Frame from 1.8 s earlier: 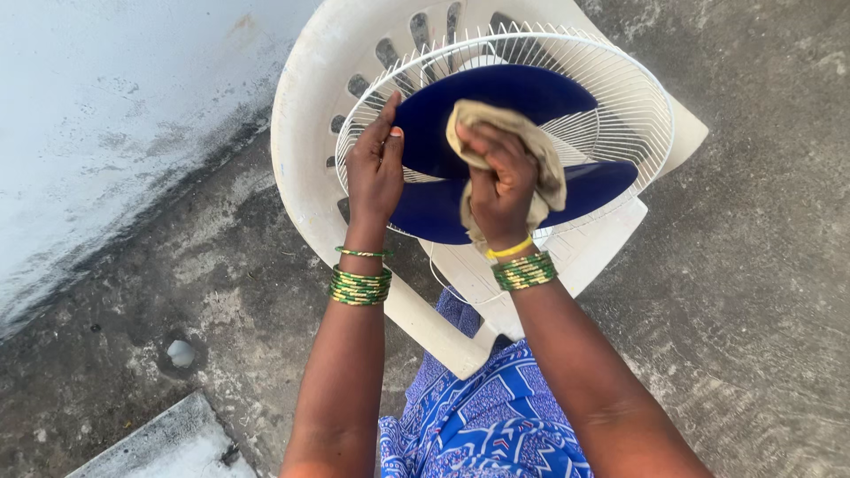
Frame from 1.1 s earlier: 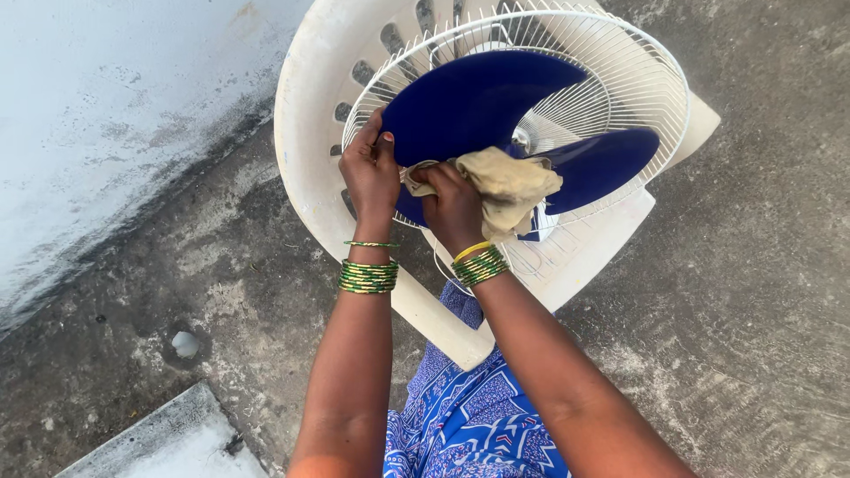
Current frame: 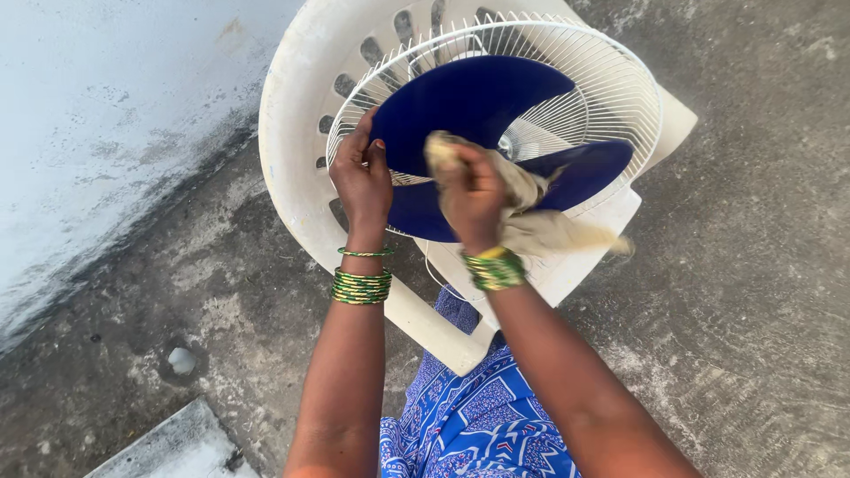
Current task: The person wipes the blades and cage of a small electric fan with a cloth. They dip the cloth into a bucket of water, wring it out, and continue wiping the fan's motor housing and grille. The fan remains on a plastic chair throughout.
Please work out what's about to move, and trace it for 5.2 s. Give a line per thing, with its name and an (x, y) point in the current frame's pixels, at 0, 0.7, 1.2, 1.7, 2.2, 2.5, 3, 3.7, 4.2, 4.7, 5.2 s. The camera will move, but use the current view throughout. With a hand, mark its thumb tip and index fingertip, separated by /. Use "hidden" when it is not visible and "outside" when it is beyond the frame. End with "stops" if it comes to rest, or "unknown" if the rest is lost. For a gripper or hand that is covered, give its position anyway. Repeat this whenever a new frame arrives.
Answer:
beige cloth: (523, 202) (557, 236) (641, 215) (683, 150) (609, 200) (552, 204) (537, 207) (516, 212) (524, 204) (520, 206) (523, 215)
white table fan with blue blades: (494, 139) (497, 139) (502, 146) (479, 146) (464, 166) (465, 168) (467, 176) (474, 172) (472, 165) (469, 168) (473, 159)
left hand: (380, 141)/(374, 105) (427, 165)/(397, 137) (599, 120)/(573, 145) (582, 195)/(543, 181) (546, 217)/(497, 202) (544, 227)/(496, 207) (557, 222)/(504, 204) (555, 226)/(495, 210) (550, 227)/(499, 204) (545, 224)/(487, 212) (520, 190)/(452, 198)
right hand: (447, 164)/(450, 149) (610, 240)/(624, 233) (711, 178)/(706, 173) (650, 185)/(631, 182) (545, 199)/(524, 198) (498, 203)/(486, 214) (458, 216)/(454, 227) (542, 202)/(522, 204) (553, 200)/(521, 202) (544, 198)/(516, 204) (538, 215)/(514, 211)

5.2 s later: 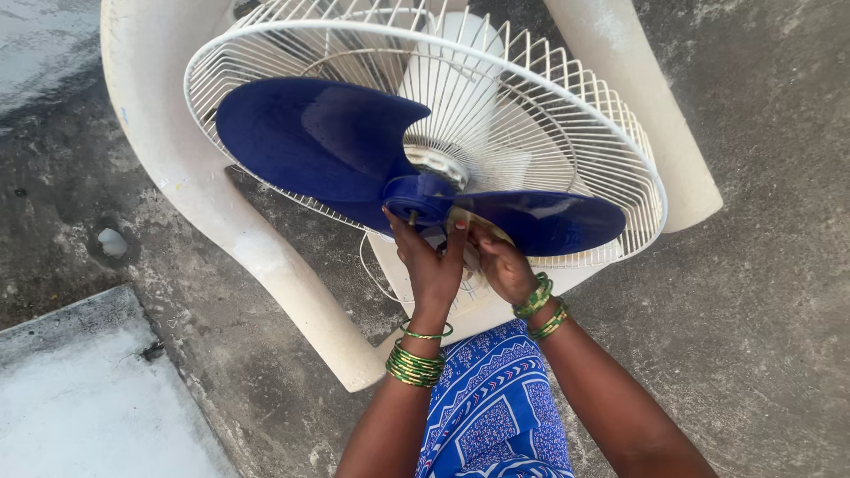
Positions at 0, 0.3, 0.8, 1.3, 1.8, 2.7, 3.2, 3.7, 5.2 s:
beige cloth: (473, 236) (480, 243) (477, 249) hidden hidden hidden hidden (475, 231) (480, 277)
left hand: (466, 222)/(382, 204) (465, 217)/(375, 215) (456, 216)/(383, 208) (458, 235)/(418, 217) (469, 244)/(436, 222) (473, 244)/(439, 219) (480, 240)/(438, 212) (486, 229)/(446, 213) (485, 229)/(472, 219)
right hand: (488, 244)/(465, 227) (503, 253)/(483, 232) (474, 220)/(452, 218) (424, 209)/(416, 212) (411, 205)/(405, 209) (415, 207)/(408, 212) (468, 213)/(445, 221) (541, 229)/(493, 238) (536, 235)/(487, 244)

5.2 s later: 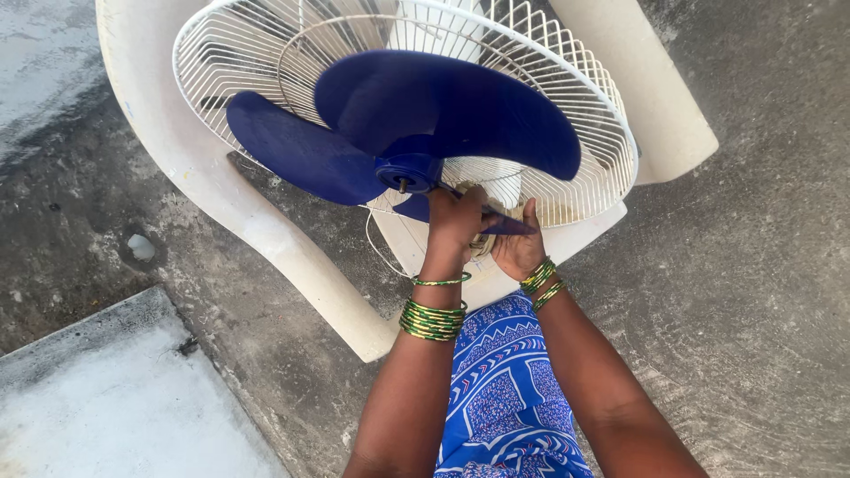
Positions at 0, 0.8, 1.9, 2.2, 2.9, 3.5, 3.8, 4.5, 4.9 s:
beige cloth: (483, 242) (497, 251) (485, 301) (348, 285) (470, 224) (418, 176) (509, 247) (410, 121) (473, 150)
left hand: (481, 190)/(468, 182) (488, 166)/(491, 175) (404, 268)/(405, 271) (405, 317)/(409, 314) (287, 101)/(224, 25) (291, 69)/(274, 40) (293, 34)/(285, 60) (309, 73)/(187, 82) (319, 46)/(279, 123)
right hand: (536, 195)/(487, 208) (544, 247)/(508, 231) (561, 317)/(510, 295) (458, 330)/(464, 267) (527, 179)/(525, 162) (428, 160)/(424, 156) (532, 196)/(516, 179) (330, 123)/(368, 73) (419, 63)/(401, 81)

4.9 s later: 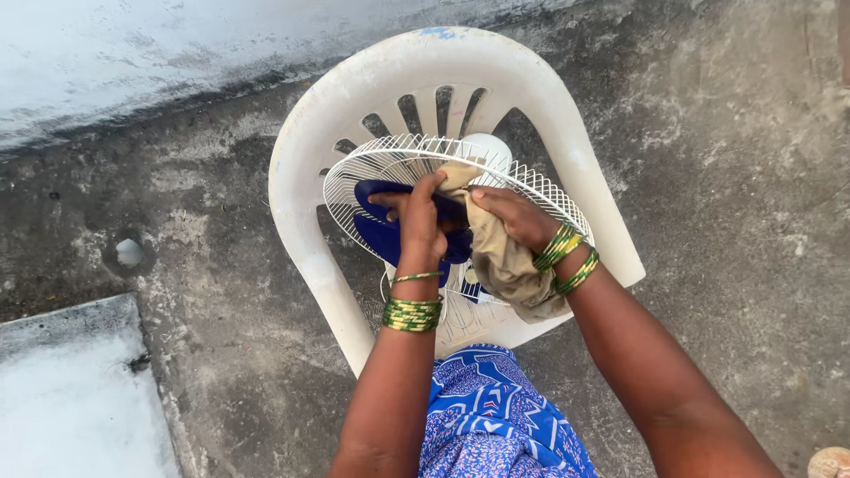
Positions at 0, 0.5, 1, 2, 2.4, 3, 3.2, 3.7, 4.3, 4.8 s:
beige cloth: (502, 252) (502, 263) (505, 262) (492, 241) (499, 245) (515, 271) (523, 280) (505, 258) (502, 259) (508, 265)
left hand: (433, 178)/(375, 206) (448, 217)/(403, 205) (464, 217)/(390, 213) (494, 219)/(413, 212) (501, 223)/(417, 211) (471, 218)/(396, 204) (470, 215)/(394, 202) (434, 189)/(392, 203) (403, 179)/(377, 203) (399, 167)/(370, 198)
right hand: (482, 197)/(464, 201) (466, 222)/(452, 228) (447, 213)/(446, 223) (438, 217)/(423, 209) (428, 209)/(418, 220) (477, 219)/(473, 235) (494, 234)/(486, 240) (475, 224)/(457, 223) (446, 225)/(431, 216) (497, 229)/(486, 230)

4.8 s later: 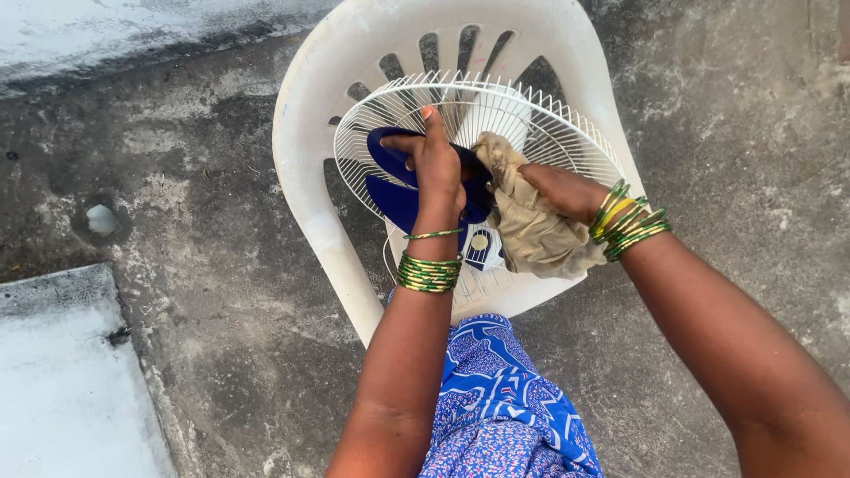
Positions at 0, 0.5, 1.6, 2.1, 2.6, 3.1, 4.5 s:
beige cloth: (534, 219) (538, 216) (641, 374) (369, 283) (326, 172) (357, 186) hidden
white table fan with blue blades: (478, 166) (479, 166) (484, 179) (484, 179) (497, 178) (508, 178) (527, 187)
left hand: (426, 106)/(386, 146) (479, 126)/(405, 140) (489, 356)/(507, 328) (332, 278)/(351, 263) (306, 146)/(327, 131) (351, 156)/(376, 160) (433, 214)/(447, 206)
right hand: (525, 179)/(510, 183) (527, 167)/(508, 172) (751, 393)/(713, 342) (466, 278)/(471, 264) (376, 177)/(389, 158) (401, 179)/(406, 173) (400, 216)/(404, 208)

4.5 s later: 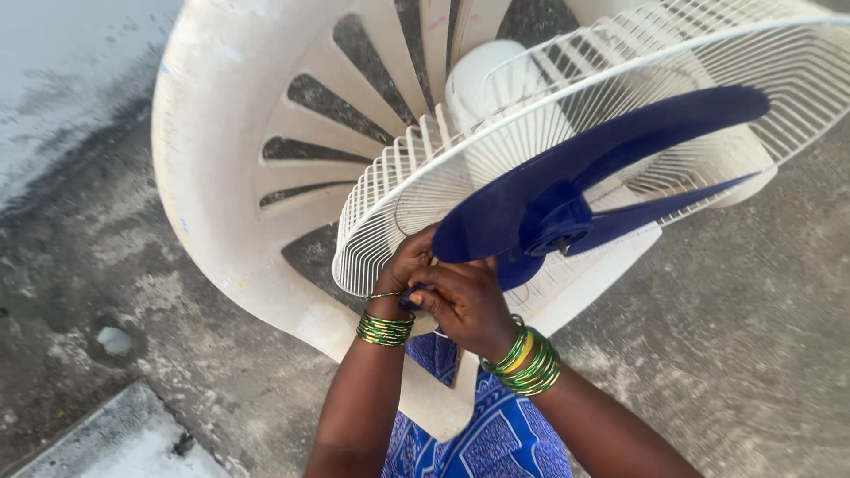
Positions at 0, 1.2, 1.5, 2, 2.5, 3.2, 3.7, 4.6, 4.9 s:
beige cloth: hidden (422, 206) (421, 225) (418, 262) (415, 307) (333, 328) outside (520, 351) (556, 302)
white table fan with blue blades: (564, 166) (538, 164) (538, 170) (539, 172) (544, 175) (547, 191) (547, 175) (540, 150) (552, 179)
left hand: (450, 246)/(463, 225) (417, 227)/(410, 221) (395, 227)/(420, 229) (378, 214)/(408, 212) (345, 239)/(374, 225) (290, 346)/(296, 322) outside (385, 282)/(362, 266) (360, 256)/(355, 226)
right hand: (411, 295)/(411, 278) (382, 286)/(387, 264) (380, 277)/(385, 255) (385, 279)/(388, 255) (395, 269)/(397, 242) (379, 268)/(391, 244) (377, 263)/(388, 250) (586, 316)/(558, 334) (591, 338)/(573, 310)

